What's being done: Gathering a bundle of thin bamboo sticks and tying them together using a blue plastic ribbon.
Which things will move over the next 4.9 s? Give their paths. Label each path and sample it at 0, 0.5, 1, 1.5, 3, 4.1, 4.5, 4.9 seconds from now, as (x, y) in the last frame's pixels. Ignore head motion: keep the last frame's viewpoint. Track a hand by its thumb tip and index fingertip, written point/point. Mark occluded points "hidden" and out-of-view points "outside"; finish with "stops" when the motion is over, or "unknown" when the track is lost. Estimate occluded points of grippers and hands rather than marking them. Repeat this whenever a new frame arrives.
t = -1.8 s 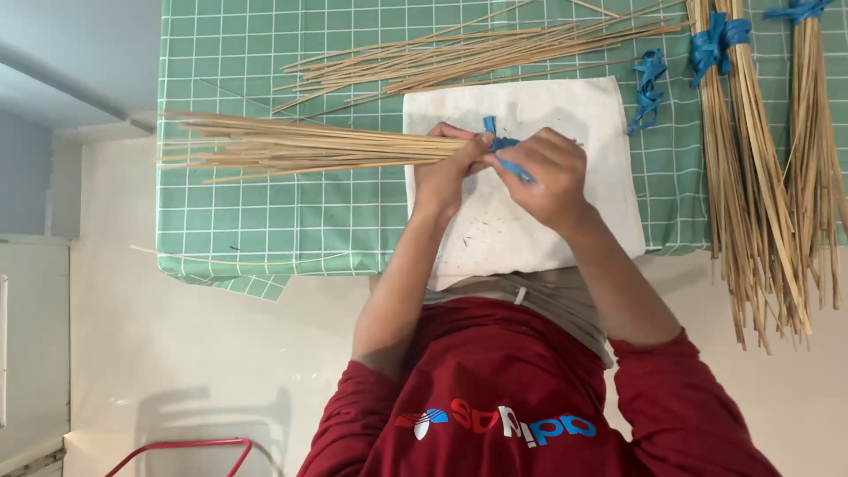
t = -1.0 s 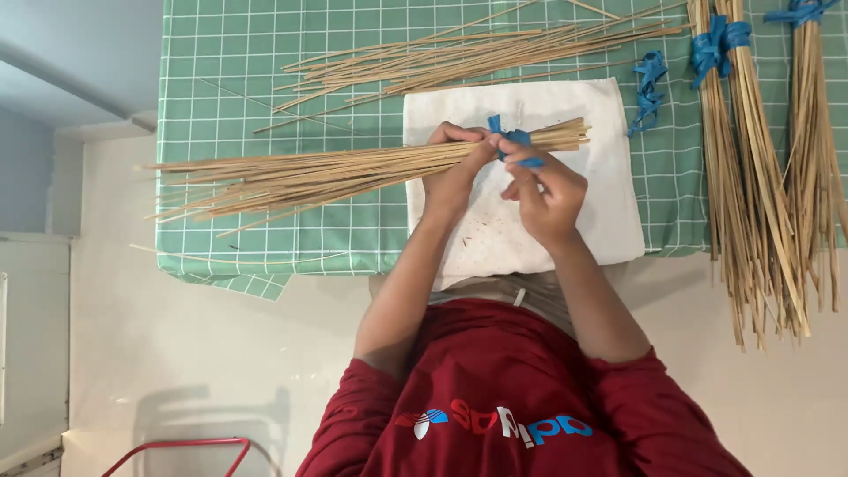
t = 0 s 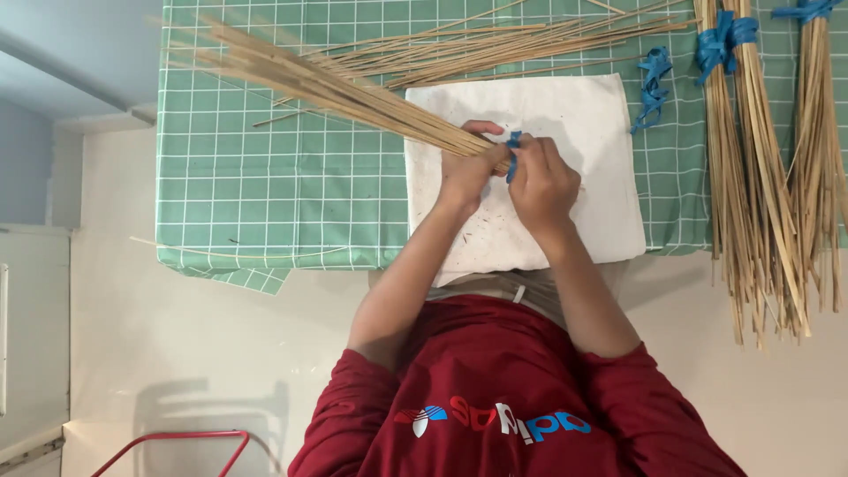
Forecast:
bundle of thin bamboo sticks: (384, 110) (427, 91) (504, 78) (515, 74) (508, 88) stops
blue plastic ribbon: (513, 154) (532, 157) (526, 161) (519, 164) (520, 178) (517, 186) (525, 190) (520, 194)
left hand: (511, 146)/(500, 134) (524, 171)/(530, 149) (522, 153)/(512, 158) (506, 151)/(504, 148) (518, 163)/(513, 146) (518, 170)/(512, 154) (521, 174)/(523, 158) (517, 182)/(528, 177)
right hand: (522, 143)/(520, 149) (558, 122)/(554, 133) (549, 139)/(547, 149) (535, 141)/(538, 153) (531, 155)/(540, 137) (517, 164)/(516, 157) (529, 155)/(528, 157) (525, 163)/(522, 166)

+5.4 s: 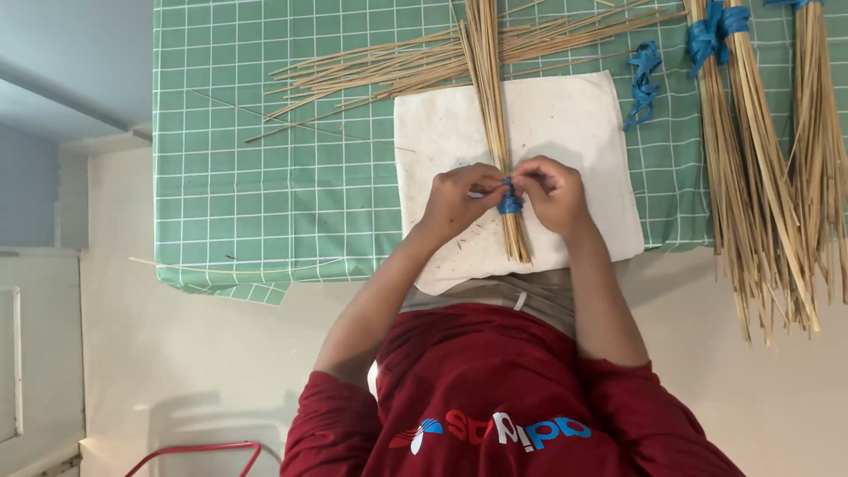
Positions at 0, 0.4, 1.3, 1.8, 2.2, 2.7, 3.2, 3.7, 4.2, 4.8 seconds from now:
left hand: (503, 188)/(503, 175) (505, 187)/(507, 187) (499, 184)/(502, 182) (501, 193)/(510, 189) (500, 192)/(505, 187) (494, 189)/(495, 192) (496, 193)/(500, 192) (499, 195)/(506, 186) (501, 199)/(503, 190) (498, 203)/(498, 193)
right hand: (516, 174)/(512, 176) (517, 176)/(513, 179) (518, 176)/(514, 181) (517, 177)/(515, 182) (517, 182)/(513, 189) (506, 194)/(514, 207) (505, 199)/(512, 211) (504, 198)/(513, 213) (502, 201)/(515, 222) (505, 204)/(516, 225)

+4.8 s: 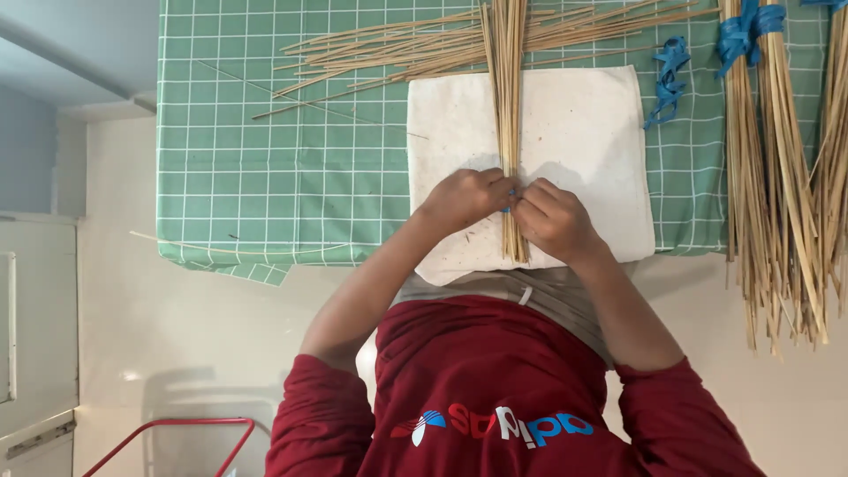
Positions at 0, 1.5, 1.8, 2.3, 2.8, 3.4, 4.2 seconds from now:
left hand: (509, 194)/(510, 184) (517, 183)/(524, 180) (517, 184)/(523, 183) (518, 177)/(520, 175) (518, 181)/(519, 178) (526, 182)/(522, 175) (519, 178)/(524, 170)
right hand: (517, 196)/(527, 219) (534, 179)/(531, 177) (530, 181)/(528, 184) stops

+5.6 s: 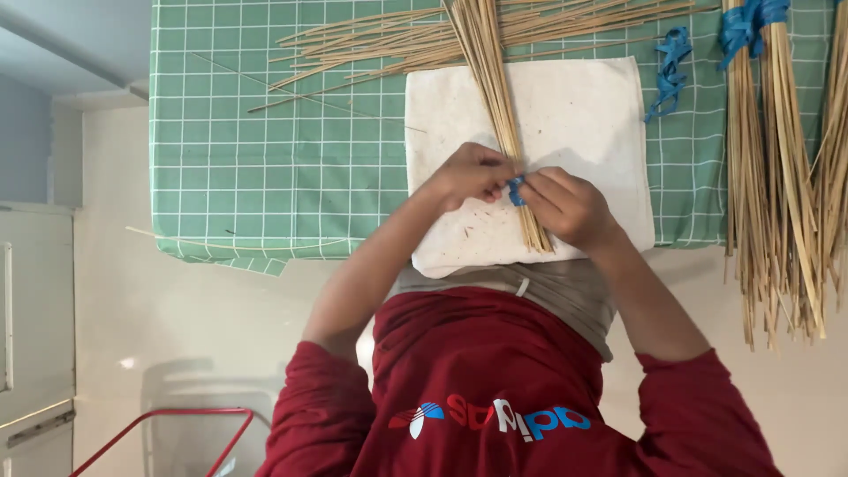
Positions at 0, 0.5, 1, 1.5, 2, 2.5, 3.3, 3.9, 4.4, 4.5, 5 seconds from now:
blue plastic ribbon: (517, 191) (528, 181) (525, 184) (526, 182) (527, 180) (525, 182) (520, 181) (522, 180) (528, 178) (530, 178) (536, 179)
left hand: (519, 172)/(517, 177) (524, 161)/(522, 161) (519, 163)/(518, 165) (516, 161)/(518, 165) (520, 168)/(521, 166) (515, 163)/(518, 164) (511, 156)/(516, 161) (511, 159)/(516, 161) (506, 166)/(515, 164) (507, 165)/(516, 159) (533, 168)/(531, 156)
right hand: (521, 186)/(516, 185) (543, 168)/(536, 172) (531, 168)/(527, 170) (535, 167)/(530, 172) (535, 168)/(535, 170) (534, 169)/(535, 175) (527, 171)/(539, 141) (542, 170)/(553, 141) (551, 154)/(572, 133) (548, 156)/(571, 133) (544, 157)/(556, 150)

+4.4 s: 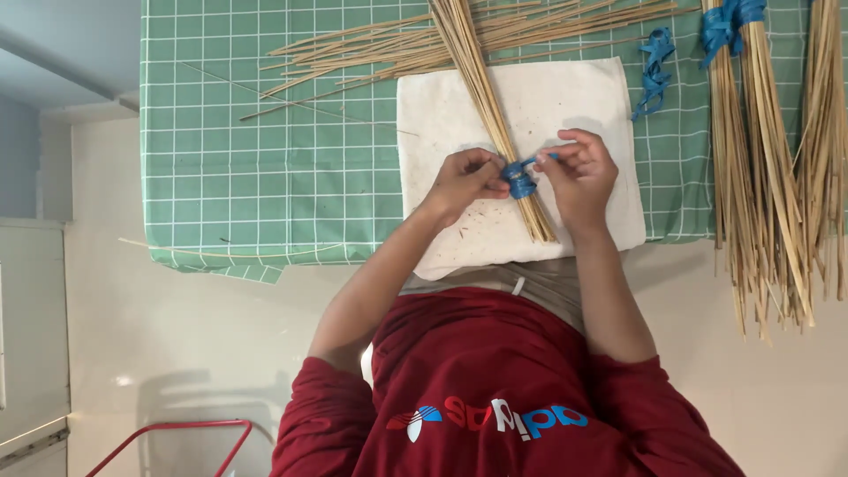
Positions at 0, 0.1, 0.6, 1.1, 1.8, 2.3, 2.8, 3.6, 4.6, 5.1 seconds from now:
blue plastic ribbon: (519, 179) (521, 179) (527, 180) (528, 177) (520, 187) (519, 188) (516, 193) stops
left hand: (497, 167)/(506, 165) (498, 167)/(507, 161) (523, 169)/(521, 157) (513, 160)/(516, 153) (516, 171)/(520, 158) (511, 163)/(517, 160) (512, 166)/(517, 162) (507, 187)/(511, 178) (493, 189)/(500, 183) (505, 185)/(511, 177)
right hand: (540, 155)/(561, 134) (537, 156)/(560, 134) (534, 158)/(545, 151) (539, 154)/(539, 147) (516, 164)/(533, 151) (519, 172)/(519, 165) (514, 175)/(521, 168) (513, 177)/(508, 171) (551, 142)/(553, 154) (512, 178)/(507, 168)

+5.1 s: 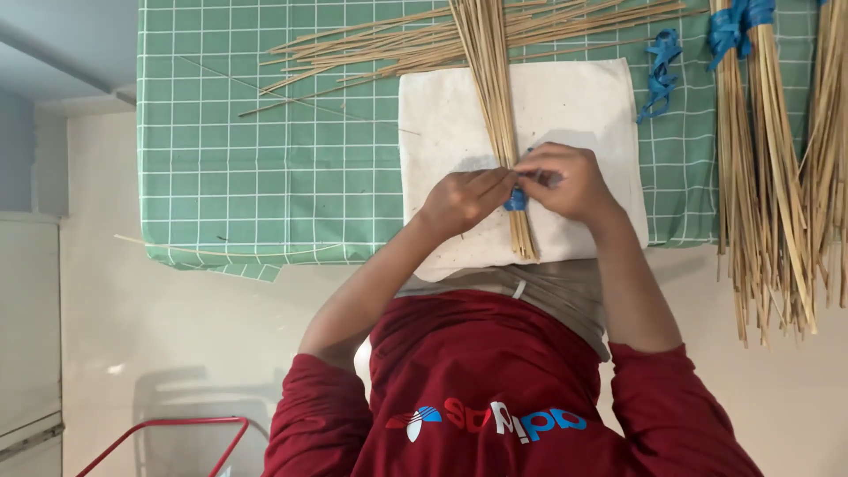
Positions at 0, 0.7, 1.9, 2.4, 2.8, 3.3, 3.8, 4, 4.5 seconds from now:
bundle of thin bamboo sticks: (494, 91) (494, 91) (501, 87) (504, 84) (502, 84) (504, 83) (507, 81) (510, 81) (514, 81)
blue plastic ribbon: (515, 197) (513, 198) (523, 190) (525, 195) (526, 193) (532, 190) (532, 187) (532, 190) (542, 173)
left hand: (510, 185)/(516, 177) (506, 187)/(512, 185) (505, 186)/(500, 189) (506, 174)/(506, 180) (506, 182)/(507, 190) (511, 184)/(511, 191) (490, 168)/(489, 179) (456, 149)/(471, 183) (433, 147)/(459, 189)
right hand: (517, 178)/(512, 167) (518, 184)/(511, 174) (535, 165)/(538, 175) (530, 163)/(535, 174) (526, 159)/(537, 181) (534, 156)/(543, 178) (546, 150)/(549, 163) (527, 154)/(547, 151) (522, 171)/(542, 159)

